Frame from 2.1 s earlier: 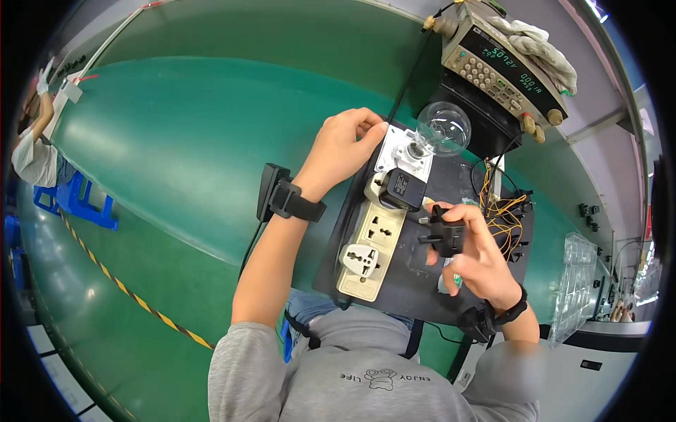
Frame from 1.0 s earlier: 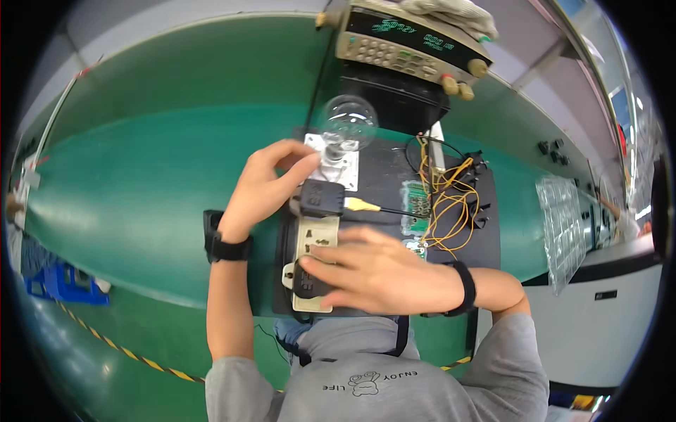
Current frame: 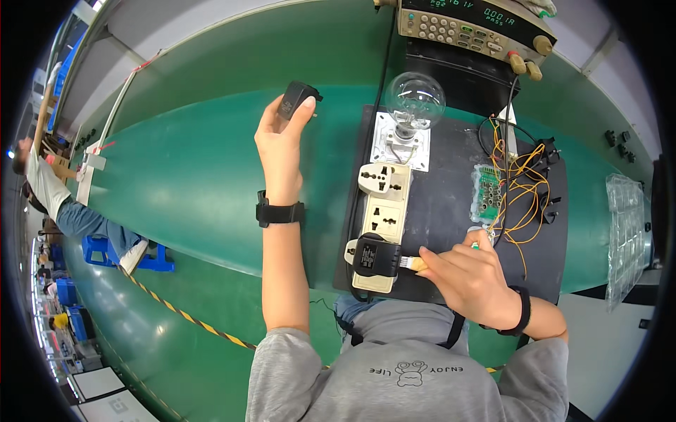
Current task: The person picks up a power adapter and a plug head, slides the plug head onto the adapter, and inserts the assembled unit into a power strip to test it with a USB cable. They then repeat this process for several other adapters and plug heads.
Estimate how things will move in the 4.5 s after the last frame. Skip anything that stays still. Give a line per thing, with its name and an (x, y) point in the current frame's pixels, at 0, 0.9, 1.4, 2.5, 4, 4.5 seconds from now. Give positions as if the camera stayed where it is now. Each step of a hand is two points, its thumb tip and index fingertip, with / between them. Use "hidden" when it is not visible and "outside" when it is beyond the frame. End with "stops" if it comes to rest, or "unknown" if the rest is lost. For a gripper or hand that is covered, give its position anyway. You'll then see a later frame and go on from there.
black power adapter: (299, 101) (231, 75) stops
black power adapter: (377, 256) (377, 256) (377, 256) (377, 256) (298, 75) (272, 54)
black power adapter: (547, 209) (558, 200) (559, 171) (386, 177) stops
left hand: (312, 101)/(297, 94) (331, 76)/(300, 56) (331, 105)/(312, 89) (345, 109)/(339, 104) (303, 80)/(277, 69) (301, 105)/(278, 91)
right hand: (427, 274)/(424, 252) (541, 216)/(561, 179) (566, 173)/(530, 141) (401, 206)/(398, 150) (550, 182)/(556, 153) (532, 191)/(544, 169)

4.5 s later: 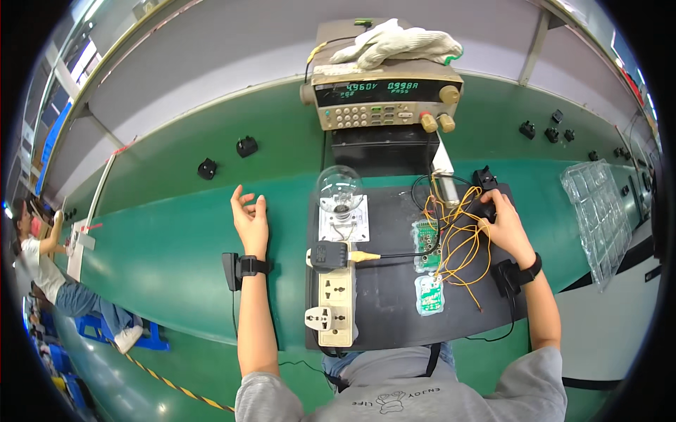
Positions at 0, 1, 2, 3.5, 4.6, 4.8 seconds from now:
black power adapter: (331, 254) (331, 254) (339, 251) (208, 162) stops
black power adapter: (487, 209) (337, 316) (328, 316) stops
black power adapter: (485, 179) (485, 179) (485, 179) (494, 180) (330, 253) (330, 254)
USB cable with yellow connector: (363, 255) (363, 255) (376, 316) (364, 316) stops
left hand: (261, 198)/(240, 187) (278, 200)/(261, 188) (336, 270)/(337, 236) (281, 195)/(274, 183) (308, 207)/(305, 198) (305, 207)/(304, 200)
right hand: (479, 225)/(487, 201) (364, 330)/(336, 304) (394, 315)/(389, 302) (490, 196)/(501, 159) (349, 277)/(332, 246) (380, 323)/(369, 300)

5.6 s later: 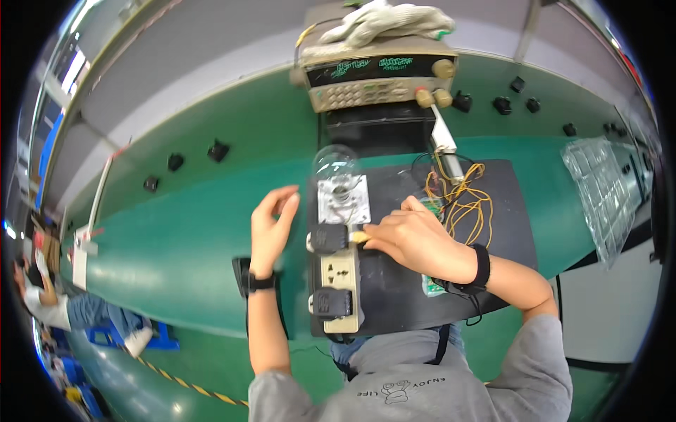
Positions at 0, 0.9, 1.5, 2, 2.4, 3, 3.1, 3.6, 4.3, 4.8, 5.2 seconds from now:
black power adapter: (333, 303) (270, 277) (176, 170) stops
black power adapter: (331, 237) (331, 237) (331, 237) (331, 237) (331, 237) (335, 233) (313, 216) (274, 181) (237, 139) stops
black power adapter: (463, 102) (448, 102) (416, 230) (330, 306) stops
black power adapter: (503, 105) (503, 105) (503, 105) (503, 105) (503, 105) (503, 105) (503, 105) hidden hidden (458, 171) (335, 233)
USB cable with yellow connector: (359, 236) (363, 236) (363, 236) (363, 236) (363, 236) (379, 299) (375, 301) (365, 302) stops
left hand: (295, 201)/(294, 194) (293, 288)/(258, 257) (263, 163)/(241, 154) (280, 179)/(274, 175) (302, 189)/(302, 184) (334, 253)/(331, 218) (308, 241)/(300, 203) (284, 188)/(266, 177) (275, 158)/(247, 145) (278, 167)/(267, 157) (286, 187)/(277, 177)
right hand: (374, 243)/(374, 226) (440, 112)/(446, 95) (438, 247)/(422, 195) (362, 319)/(329, 293) (359, 289)/(347, 274) (397, 302)/(391, 291) (393, 306)/(387, 295) (390, 298)/(383, 281) (449, 115)/(451, 93) (469, 189)/(446, 160) (367, 239)/(366, 233)

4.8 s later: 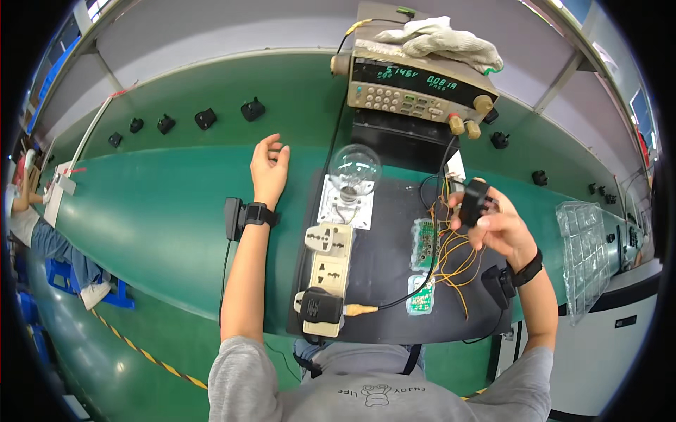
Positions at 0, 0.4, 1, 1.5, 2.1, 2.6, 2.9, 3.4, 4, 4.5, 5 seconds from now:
black power adapter: (321, 307) (321, 307) (321, 307) (321, 307) (321, 307) (313, 315) (258, 207) (258, 129) (248, 114) (230, 110) (230, 110)
black power adapter: (473, 203) (351, 231) (341, 216) (333, 237) (327, 237) stops
black power adapter: (491, 115) hidden hidden hidden hidden hidden hidden hidden hidden hidden (499, 171)
USB cable with yellow connector: (359, 309) (359, 309) (359, 309) (359, 309) (359, 309) (373, 244) (364, 242) (354, 244) (361, 245) stops
left hand: (285, 149)/(277, 136) (290, 172)/(283, 159) (299, 175)/(296, 167) unknown
right hand: (479, 222)/(461, 189) (368, 246)/(373, 240) (353, 234)/(351, 234) (353, 256)/(333, 249) (362, 290)/(356, 262) (390, 253)/(389, 241) (378, 250)/(378, 240) (362, 257)/(362, 247) (472, 149)/(476, 123) (448, 112)/(447, 100) (493, 181)/(488, 167)

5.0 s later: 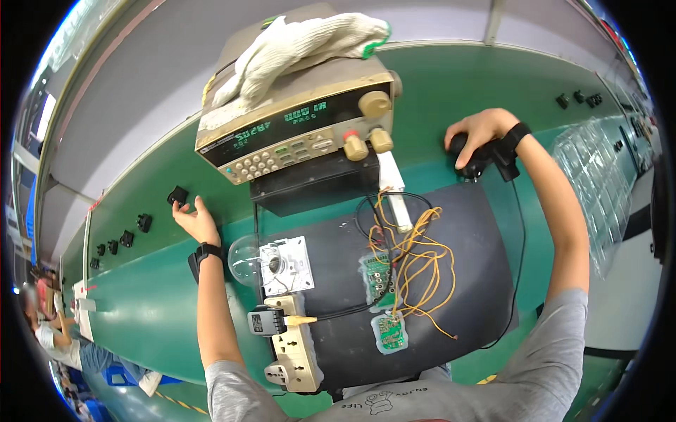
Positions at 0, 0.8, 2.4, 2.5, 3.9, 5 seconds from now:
black power adapter: (266, 321) (266, 321) (266, 321) (266, 321) (221, 233) (198, 200)
black power adapter: (461, 146) (467, 222) (285, 381) stops
black power adapter: hidden (472, 240) (472, 240) (472, 240) (472, 240) (481, 225)
USB cable with yellow connector: (299, 320) (299, 320) (299, 320) (299, 320) (318, 373) (314, 374)
left hand: (196, 198)/(175, 200) (209, 222)/(191, 220) (254, 277)/(260, 262) (256, 279)/(261, 263) (223, 244)/(209, 235) (209, 235)/(182, 230)
right hand: (457, 161)/(449, 141) (491, 226)/(459, 182) (320, 383)/(292, 357) (321, 383)/(291, 357) (340, 374)/(328, 362) (475, 227)/(481, 197)

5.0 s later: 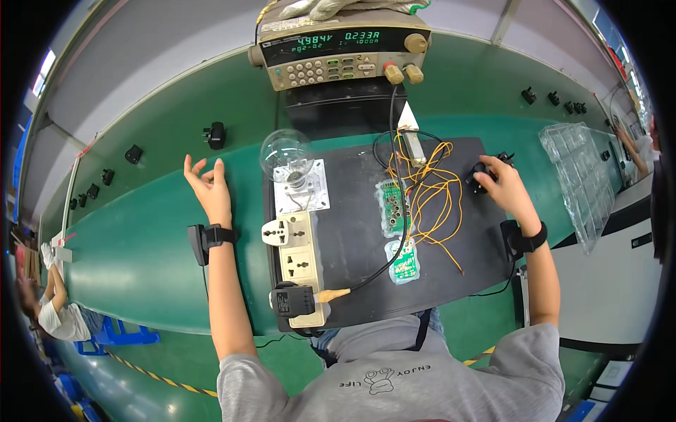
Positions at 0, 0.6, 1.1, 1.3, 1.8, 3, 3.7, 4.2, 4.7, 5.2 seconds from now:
black power adapter: (293, 301) (293, 301) (293, 301) (293, 301) (293, 301) (303, 300) (215, 183) (208, 134) stops
black power adapter: (482, 176) (473, 193) (483, 193) (443, 193) (288, 229) stops
black power adapter: (504, 161) (504, 161) (504, 161) (504, 161) (504, 161) (504, 161) (504, 161) (503, 160) (375, 220) (313, 283)
USB cable with yellow connector: (332, 294) (332, 294) (332, 294) (332, 294) (332, 294) (317, 227) stops
left hand: (219, 161)/(189, 156) (221, 169)/(197, 163) (225, 168)/(202, 160) (231, 166)/(206, 157) (236, 163)/(212, 154) (313, 331)/(303, 296) (211, 194)/(203, 179) (217, 158)/(194, 155) (236, 176)/(219, 165) (241, 170)/(223, 161)
right hand: (476, 177)/(482, 154) (486, 215)/(468, 173) (482, 207)/(469, 171) (455, 214)/(446, 170) (311, 244)/(290, 202) (335, 231)/(331, 219) (516, 180)/(511, 139) (492, 172)/(506, 148) (382, 211)/(355, 201) (331, 307)/(288, 262)

